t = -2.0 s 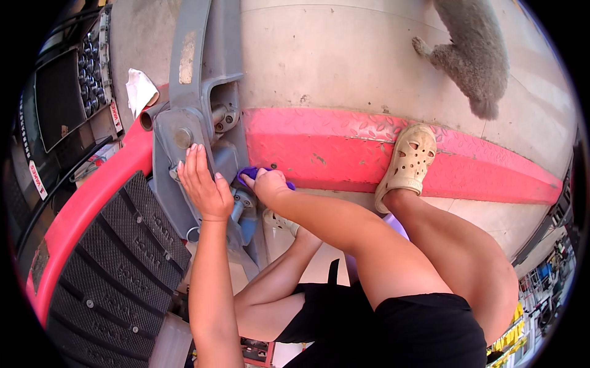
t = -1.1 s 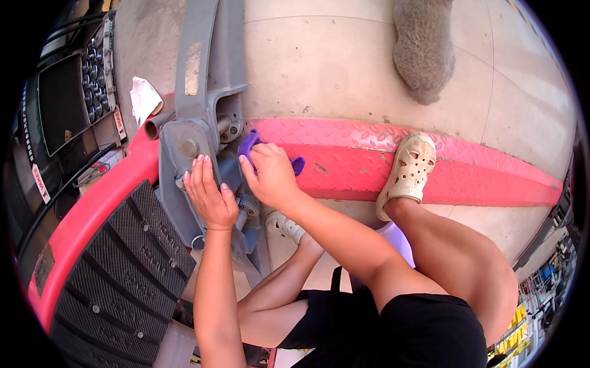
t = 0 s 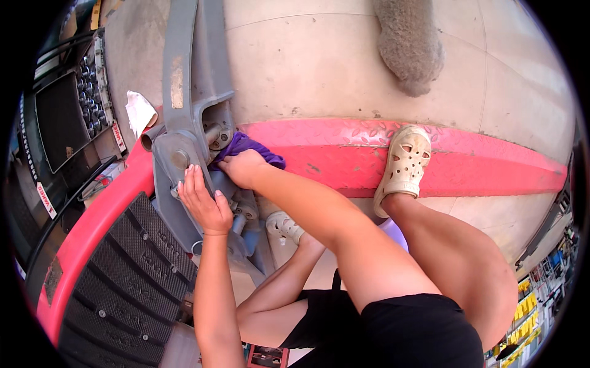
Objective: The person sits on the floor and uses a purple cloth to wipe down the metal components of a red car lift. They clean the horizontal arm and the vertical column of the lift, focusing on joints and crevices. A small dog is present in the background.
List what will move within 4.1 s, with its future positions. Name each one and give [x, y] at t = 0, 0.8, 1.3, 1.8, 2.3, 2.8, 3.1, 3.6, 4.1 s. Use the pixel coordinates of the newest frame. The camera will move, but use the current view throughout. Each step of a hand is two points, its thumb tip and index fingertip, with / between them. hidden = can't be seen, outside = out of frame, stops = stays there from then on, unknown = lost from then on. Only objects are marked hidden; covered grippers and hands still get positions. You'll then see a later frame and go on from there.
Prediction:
purple cloth: [247, 148] [253, 151] [256, 143] [250, 147] [246, 149] [249, 148] [241, 151] [264, 145] [288, 106]
left hand: [217, 191]/[196, 167] [218, 192]/[196, 167] [218, 192]/[196, 167] [219, 193]/[196, 168] [220, 191]/[196, 167] [221, 193]/[197, 168] [217, 192]/[193, 167] [205, 158]/[183, 142] [207, 132]/[201, 114]
right hand: [235, 175]/[224, 166] [239, 178]/[228, 163] [256, 162]/[263, 155] [229, 190]/[218, 170] [216, 200]/[204, 180] [231, 182]/[218, 171] [214, 197]/[206, 185] [236, 174]/[232, 169] [213, 185]/[210, 176]

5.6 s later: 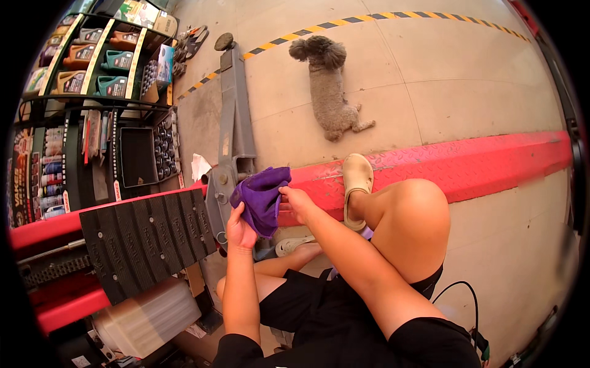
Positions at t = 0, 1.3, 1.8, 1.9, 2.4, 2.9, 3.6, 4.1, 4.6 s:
purple cloth: [261, 198] [281, 161] [275, 176] [275, 176] [276, 182] [277, 195] [277, 193] [279, 198] [291, 210]
left hand: [242, 205]/[247, 190] [246, 207]/[231, 190] [248, 208]/[235, 193] stops
right hand: [280, 192]/[279, 197] [270, 190]/[270, 183] [257, 207]/[247, 196] [258, 206]/[247, 198] [277, 220]/[267, 210] [268, 233]/[262, 223] [274, 223]/[276, 223] [264, 227]/[268, 229] [291, 235]/[291, 236]

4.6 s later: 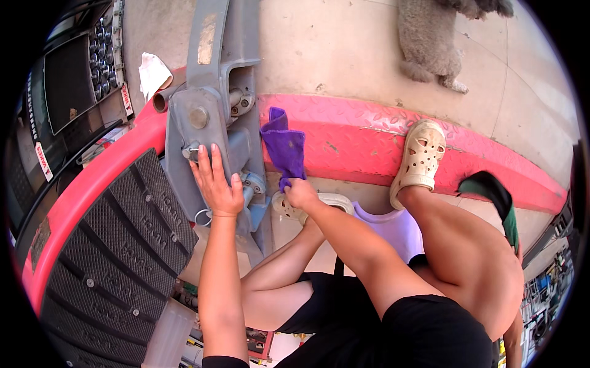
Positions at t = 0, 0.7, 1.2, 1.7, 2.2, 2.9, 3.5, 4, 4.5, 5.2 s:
purple cloth: [285, 147] [280, 157] [273, 154] [273, 153] [275, 147] [273, 160] stops
right hand: [286, 187]/[283, 184] [258, 195]/[255, 183] [268, 184]/[270, 179] [241, 185]/[235, 181] [271, 155]/[268, 151] [275, 172]/[270, 169] [253, 195]/[244, 183] [238, 194]/[240, 193] [256, 193]/[251, 188] [242, 196]/[243, 194]

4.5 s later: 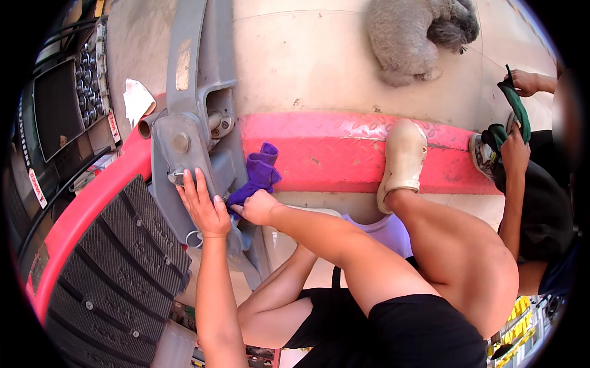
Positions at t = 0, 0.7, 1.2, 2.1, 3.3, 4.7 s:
purple cloth: [259, 175] [258, 175] [249, 165] [217, 146] [228, 128] [257, 122]
right hand: [244, 212]/[239, 208] [231, 216]/[231, 214] [250, 150]/[254, 144] [227, 140]/[216, 134] [237, 146]/[240, 126] [248, 136]/[251, 132]

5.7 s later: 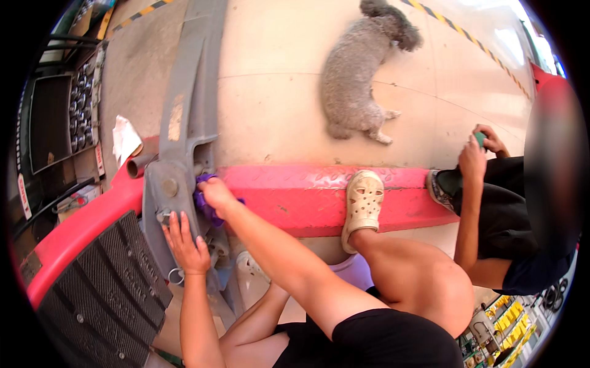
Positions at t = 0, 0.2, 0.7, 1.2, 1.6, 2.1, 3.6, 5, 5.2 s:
purple cloth: [206, 201] [202, 220] [238, 188] [211, 193] [210, 198] [210, 189] [206, 203] [240, 222] [240, 232]
right hand: [196, 187]/[191, 188] [186, 197]/[177, 197] [238, 179]/[232, 176] [198, 202]/[201, 204] [194, 211]/[194, 205] [214, 205]/[208, 193] [196, 208]/[189, 200] [224, 243]/[221, 236] [225, 255]/[220, 247]

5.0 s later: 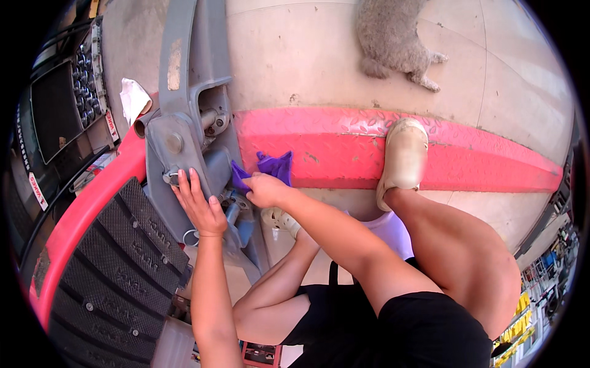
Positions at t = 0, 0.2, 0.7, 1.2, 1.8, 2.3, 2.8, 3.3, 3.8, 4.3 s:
purple cloth: [267, 168] [268, 179] [242, 190] [261, 198] [249, 192] [249, 197] [270, 198] [269, 190] [261, 190] [264, 211]
right hand: [249, 192]/[246, 184] [251, 204]/[246, 195] [240, 204]/[234, 186] [254, 212]/[256, 192] [246, 205]/[240, 185] [263, 216]/[248, 201] [262, 219]/[244, 205] [239, 211]/[226, 200] [266, 210]/[258, 195] [255, 214]/[255, 215]

